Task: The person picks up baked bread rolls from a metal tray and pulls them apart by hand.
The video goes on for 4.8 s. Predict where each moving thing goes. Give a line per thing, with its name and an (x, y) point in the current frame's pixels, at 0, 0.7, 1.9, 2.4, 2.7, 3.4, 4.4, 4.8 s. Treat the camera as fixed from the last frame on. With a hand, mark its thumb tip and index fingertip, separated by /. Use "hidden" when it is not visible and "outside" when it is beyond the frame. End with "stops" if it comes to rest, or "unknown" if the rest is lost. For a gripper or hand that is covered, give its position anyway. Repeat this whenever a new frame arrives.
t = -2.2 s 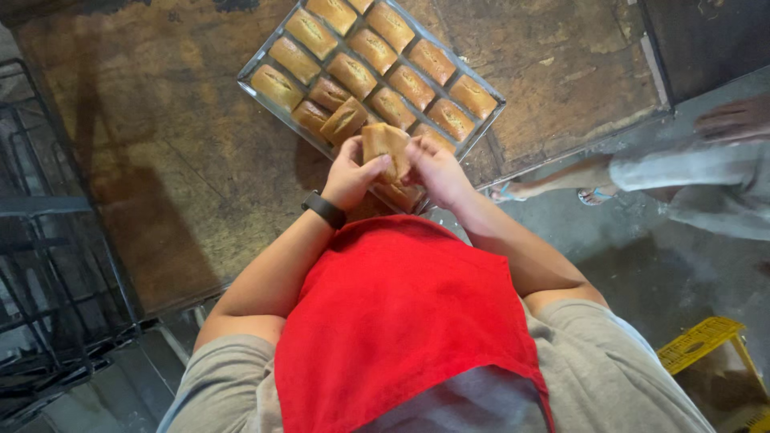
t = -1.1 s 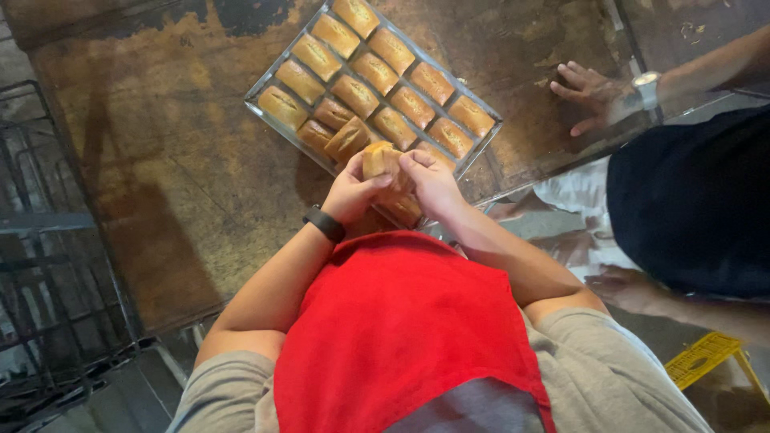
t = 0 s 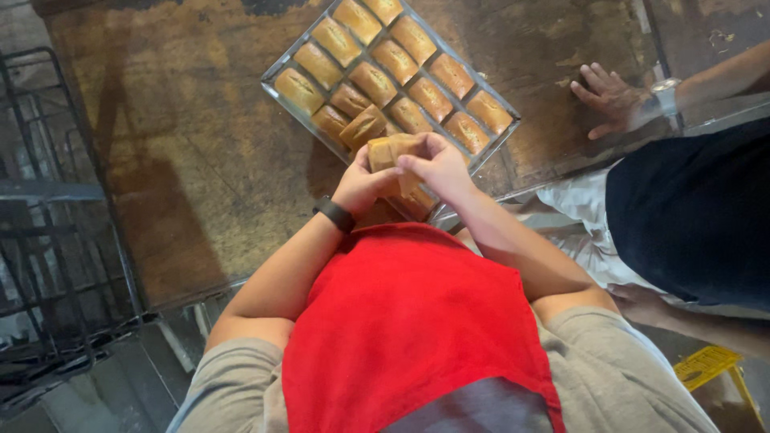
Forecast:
golden bread roll: (385, 160) (383, 165) (416, 137) (416, 127) (412, 133) hidden hidden hidden
golden bread roll: hidden hidden (429, 175) (440, 184) (451, 139) (394, 148) (395, 161) (396, 165)
brown paper liner: hidden hidden hidden hidden (447, 147) (401, 153) (405, 165) (407, 165)
left hand: (398, 168)/(393, 144) (390, 169)/(392, 147) (409, 161)/(420, 119) (398, 121)/(399, 108) (407, 153)/(409, 146) (402, 158)/(397, 133) (404, 178)/(393, 141) (398, 185)/(391, 145)
right hand: (404, 159)/(407, 148) (411, 159)/(413, 142) (441, 194)/(446, 173) (449, 200)/(460, 189) (459, 166)/(464, 153) (420, 138)/(417, 143) (411, 153)/(412, 139) (418, 137)/(412, 145)

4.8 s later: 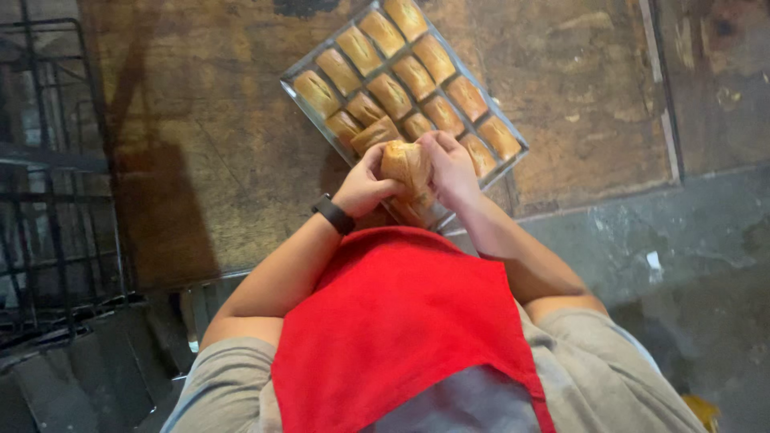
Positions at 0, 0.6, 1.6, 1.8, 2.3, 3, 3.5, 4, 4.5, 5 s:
golden bread roll: (404, 166) (370, 139) (367, 133) (373, 138) (373, 134) (387, 157) (389, 166) (386, 176) (386, 187) (388, 168)
brown paper liner: (415, 167) (378, 143) (369, 127) (377, 125) (374, 130) (397, 151) (408, 154) (411, 159) (417, 163) (470, 135)
left hand: (405, 186)/(401, 147) (376, 144)/(354, 120) (376, 149)/(357, 119) (372, 147)/(356, 121) (377, 145)/(355, 118) (392, 172)/(376, 135) (381, 174)/(388, 141) (382, 168)/(402, 153) (378, 178)/(397, 168) (397, 185)/(381, 149)
right hand: (429, 141)/(421, 148) (401, 149)/(407, 148) (383, 130)/(379, 128) (386, 115)/(390, 114) (377, 134)/(378, 126) (397, 134)/(399, 136) (422, 122)/(407, 125) (404, 144)/(406, 141) (411, 153)/(416, 149) (478, 118)/(470, 117)

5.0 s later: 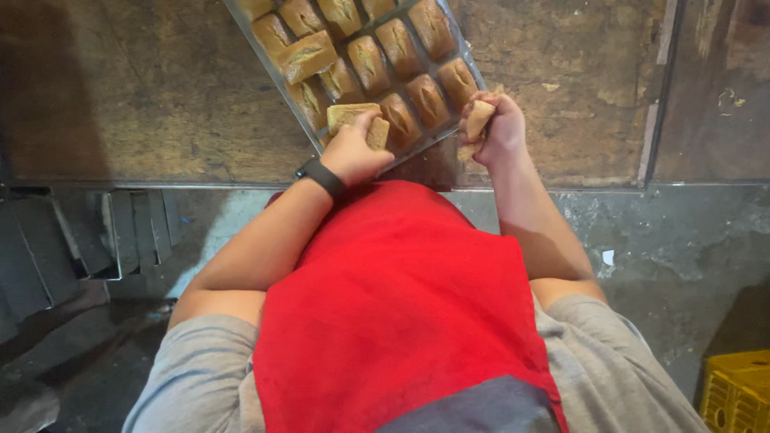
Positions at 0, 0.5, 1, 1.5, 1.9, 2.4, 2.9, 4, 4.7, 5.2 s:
metal baking tray: (353, 54) (353, 54) (361, 49) (406, 36) stops
golden bread roll: (375, 133) (383, 140) (383, 162) (364, 170) (364, 174) (336, 88) (357, 91) stops
golden bread roll: (458, 83) (458, 83) (458, 83) (458, 83) (458, 83) (440, 116) (453, 124) (477, 101) (442, 123) (442, 131)
brown paper liner: (478, 120) (517, 96) (479, 109) (479, 93) (492, 79) (516, 77) stops
brown paper liner: hidden hidden hidden hidden hidden hidden hidden (456, 109) (428, 129) (413, 128)
left hand: (387, 157)/(374, 112) (366, 144)/(356, 108) (326, 142)/(293, 105) (348, 184)/(362, 153) (350, 192)/(359, 159) (329, 106)/(315, 84) (355, 148)/(354, 127) (430, 118)/(429, 112) (420, 124)/(415, 119) (391, 104)/(393, 106)
right hand: (487, 102)/(479, 99) (533, 87)/(533, 75) (481, 109)/(477, 107) (486, 98)/(494, 77) (494, 94)/(497, 90) (431, 136)/(456, 95) (446, 135)/(440, 119) (433, 143)/(488, 84) (427, 140)/(435, 96) (462, 108)/(415, 104)

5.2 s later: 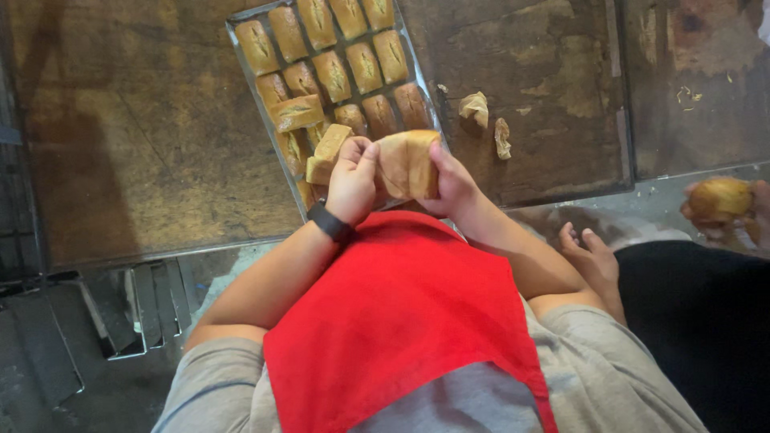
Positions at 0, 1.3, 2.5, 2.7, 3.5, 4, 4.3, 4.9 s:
golden bread roll: (420, 164) (447, 161) (443, 140) (432, 148) stops
golden bread roll: (397, 171) (397, 171) (397, 171) (397, 171) (404, 165) (403, 152) (380, 157) (381, 167)
brown paper liner: (396, 165) (380, 162) (469, 123) (480, 119) (484, 141) stops
brown paper liner: hidden hidden hidden hidden hidden (406, 155) (387, 160) (396, 165)
left hand: (374, 147)/(376, 148) (347, 147)/(359, 144) (377, 170)/(385, 147) (347, 168)/(346, 147) (324, 144)/(332, 150) (351, 152)/(318, 122) (379, 162)/(369, 136) (373, 172)/(372, 141)
right hand: (435, 141)/(394, 144) (455, 164)/(431, 149) (435, 149)/(442, 146) (489, 138)/(487, 100) (400, 186)/(406, 142) (396, 177)/(407, 130) (399, 165)/(400, 146) (413, 145)/(405, 143)

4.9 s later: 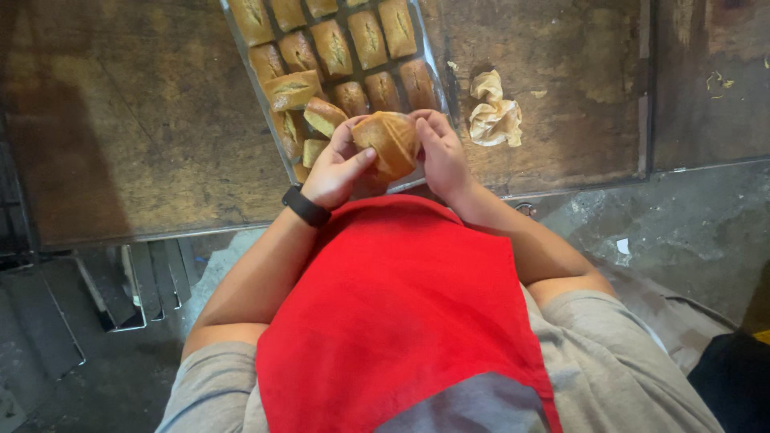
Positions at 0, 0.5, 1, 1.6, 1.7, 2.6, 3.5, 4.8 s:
golden bread roll: (316, 153) (316, 153) (316, 153) (316, 153) (316, 153) (316, 153) (306, 138) (303, 142)
golden bread roll: (383, 144) (382, 147) (356, 137) (364, 152) (368, 156) (387, 134) hidden (395, 132)
golden bread roll: (379, 161) (379, 161) (379, 161) (379, 161) (379, 161) (379, 161) (379, 161) (365, 140)
brown paper liner: (398, 143) (402, 144) (382, 128) (395, 134) (401, 138) hidden hidden hidden
left hand: (374, 150)/(374, 116) (392, 161)/(374, 116) (359, 144)/(343, 102) (366, 154)/(369, 116) (368, 157)/(373, 124) (397, 153)/(374, 117) (313, 164)/(299, 128) (377, 166)/(375, 166)
right hand: (418, 122)/(409, 120) (415, 116)/(407, 125) (404, 135)/(398, 137) (414, 129)/(415, 123) (420, 125)/(421, 116) (444, 139)/(463, 112) (343, 125)/(350, 102) (384, 136)/(386, 134)

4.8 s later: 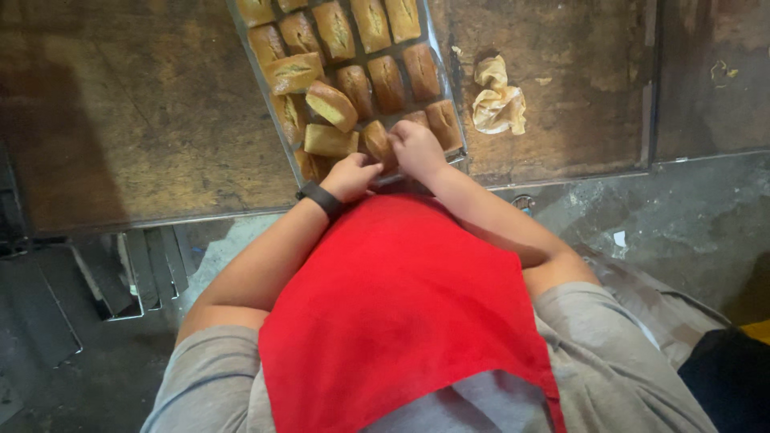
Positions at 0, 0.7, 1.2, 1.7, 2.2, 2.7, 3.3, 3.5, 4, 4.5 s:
golden bread roll: (331, 141) (331, 141) (331, 141) (331, 141) (331, 141) (331, 141) (331, 141) (331, 141) (331, 141) (311, 178)
golden bread roll: (378, 144) (384, 153) (391, 157) (379, 153) (371, 145) (386, 160) (351, 140) (358, 149) (380, 153) (375, 158)
brown paper liner: hidden (424, 164) (425, 171) (427, 178) (428, 186) (433, 177) hidden hidden hidden hidden
brown paper liner: (381, 147) (393, 156) (400, 157) (400, 149) (401, 140) (421, 150) (444, 145) (503, 86) (486, 105) (486, 105)
left hand: (381, 165)/(378, 164) (390, 150)/(388, 131) (406, 170)/(393, 123) (381, 157)/(378, 120) (372, 141)/(385, 116) (387, 169)/(394, 134) (349, 143)/(339, 114) (364, 149)/(345, 129) (384, 175)/(357, 126) (322, 181)/(318, 153)
right hand: (390, 135)/(392, 134) (432, 119)/(425, 126) (406, 142)/(408, 141) (408, 141)/(405, 135) (416, 149)/(411, 137) (425, 130)/(430, 126) (449, 134)/(457, 138) (495, 85)/(508, 72) (478, 194)/(486, 169) (432, 171)/(439, 158)

